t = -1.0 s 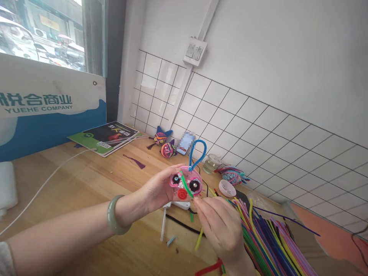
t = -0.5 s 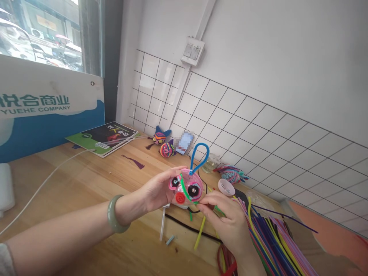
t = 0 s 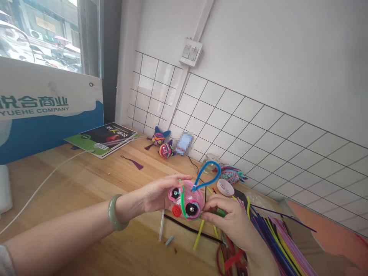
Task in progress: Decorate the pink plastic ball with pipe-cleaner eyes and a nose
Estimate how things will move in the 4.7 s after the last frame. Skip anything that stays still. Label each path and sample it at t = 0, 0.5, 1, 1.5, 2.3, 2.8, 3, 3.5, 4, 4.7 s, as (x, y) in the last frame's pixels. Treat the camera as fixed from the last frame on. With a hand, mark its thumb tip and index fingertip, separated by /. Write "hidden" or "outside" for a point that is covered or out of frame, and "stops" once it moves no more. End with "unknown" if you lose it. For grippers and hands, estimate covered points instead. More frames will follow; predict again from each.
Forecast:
pink ball ornament with blue loop: (186, 200) (185, 203) (185, 201) (185, 201) (185, 195) (181, 185) (181, 184) (180, 184) (189, 186) (190, 188)
long green pipe cleaner: (193, 218) (204, 208) (198, 211) (186, 215) (187, 210) (199, 228) (203, 209) (179, 180) (200, 187) (206, 195)
left hand: (184, 184)/(191, 179) (185, 188)/(192, 182) (185, 185)/(190, 178) (186, 189)/(189, 177) (185, 183)/(186, 173) (181, 175)/(179, 167) (185, 179)/(178, 163) (187, 182)/(182, 165) (186, 178)/(192, 169) (186, 177)/(194, 170)
right hand: (200, 212)/(202, 216) (207, 206)/(208, 210) (206, 204)/(202, 208) (205, 202)/(200, 203) (205, 197)/(198, 194) (204, 195)/(198, 193) (193, 199)/(193, 199) (195, 201)/(186, 186) (206, 201)/(198, 183) (208, 204)/(200, 193)

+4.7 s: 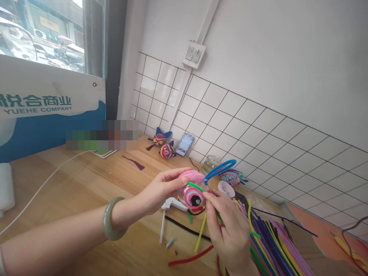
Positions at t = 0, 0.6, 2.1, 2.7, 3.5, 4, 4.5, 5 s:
long green pipe cleaner: (208, 198) (205, 196) (218, 212) (221, 213) (217, 211) (218, 212) (220, 218) (220, 220)
left hand: (188, 179)/(196, 171) (188, 179)/(195, 173) (190, 181)/(201, 177) (191, 184)/(201, 180) (190, 180)/(201, 178) (192, 179)/(202, 174) stops

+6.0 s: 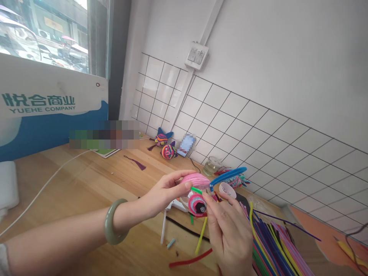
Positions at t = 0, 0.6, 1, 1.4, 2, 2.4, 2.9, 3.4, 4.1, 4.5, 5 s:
pink ball ornament with blue loop: (196, 194) (195, 194) (195, 196) (196, 196) (194, 195) (195, 193) (194, 189) (192, 187) (174, 173) stops
long green pipe cleaner: (198, 191) (220, 223) (220, 229) (218, 231) (216, 231) (198, 191) (197, 186) (202, 196) (210, 208) (188, 224) (172, 218)
left hand: (193, 183)/(201, 176) (191, 182)/(200, 177) (189, 183)/(199, 178) (189, 183)/(199, 178) (189, 182)/(197, 178) (189, 180)/(196, 176) (187, 177)/(194, 173) (185, 175)/(193, 172) (170, 165)/(177, 163) (169, 161)/(175, 159) (167, 160)/(176, 161)
right hand: (210, 211)/(203, 195) (209, 209)/(207, 200) (208, 213)/(203, 206) (208, 216)/(203, 208) (204, 217)/(201, 209) (205, 214)/(199, 203) (204, 219)/(203, 196) (206, 211)/(200, 191) (222, 212)/(218, 211) (205, 203)/(207, 198) (209, 199)/(210, 196)

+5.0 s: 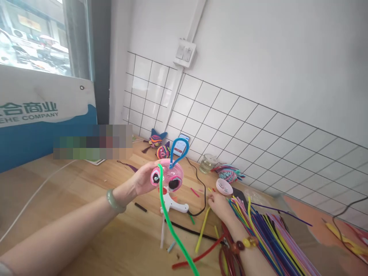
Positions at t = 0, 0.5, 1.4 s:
long green pipe cleaner: (170, 224) (185, 234) (177, 245)
right hand: (206, 197)/(208, 193) (197, 228)/(192, 229) (204, 212)/(197, 210)

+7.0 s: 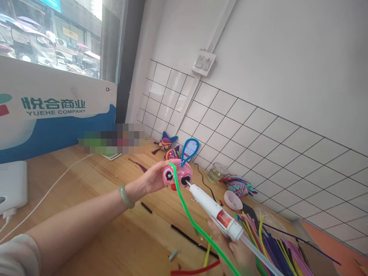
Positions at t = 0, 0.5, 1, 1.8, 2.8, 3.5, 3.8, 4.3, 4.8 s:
pink ball ornament with blue loop: (178, 175) (178, 174) (178, 174) (169, 161) (174, 173) (183, 185) (186, 187) stops
long green pipe cleaner: (195, 224) (197, 225) (197, 226) (185, 223) (158, 239) (194, 240) (194, 244) (194, 243) (198, 244)
white hot glue gun: hidden hidden (213, 211) (222, 190) (179, 206) stops
left hand: (171, 163)/(181, 162) (171, 163)/(181, 162) (171, 163)/(181, 162) (163, 149)/(172, 148) (170, 160)/(175, 162) (177, 170)/(188, 171) (179, 172)/(191, 176) stops

